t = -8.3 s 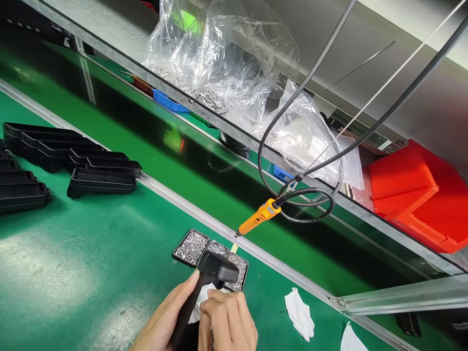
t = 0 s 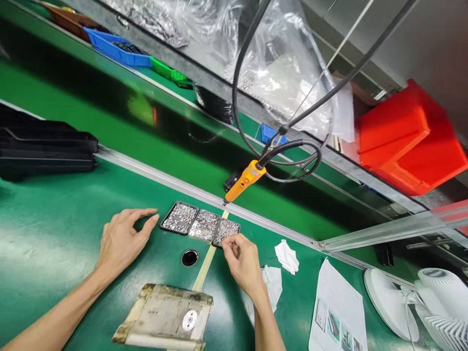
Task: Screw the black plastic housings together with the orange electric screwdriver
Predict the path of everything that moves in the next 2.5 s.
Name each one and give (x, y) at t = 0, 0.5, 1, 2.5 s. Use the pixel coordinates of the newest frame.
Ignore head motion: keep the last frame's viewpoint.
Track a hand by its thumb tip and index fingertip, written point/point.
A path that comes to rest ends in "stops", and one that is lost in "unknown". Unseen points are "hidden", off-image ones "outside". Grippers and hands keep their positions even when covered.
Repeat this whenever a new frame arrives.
right hand: (225, 247)/(222, 251) (195, 337)/(188, 320) (205, 330)/(195, 317) (197, 338)/(189, 322)

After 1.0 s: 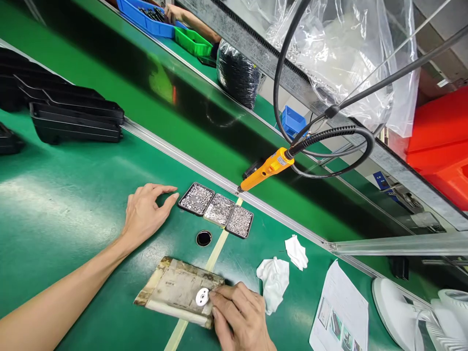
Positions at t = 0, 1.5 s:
right hand: (218, 307)/(210, 294) (210, 312)/(203, 296)

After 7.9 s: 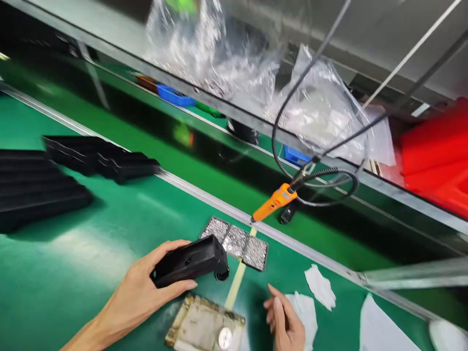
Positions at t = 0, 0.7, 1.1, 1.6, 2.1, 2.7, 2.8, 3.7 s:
black plastic housing: (190, 261) (227, 340) (221, 347) (223, 342) (224, 340) (224, 340) (224, 340) (221, 343)
left hand: (190, 274)/(186, 245) (211, 350)/(231, 310) outside/(227, 316) outside/(234, 318) (234, 249)/(235, 248) (244, 237)/(237, 247) (244, 242)/(236, 255) outside/(226, 345)

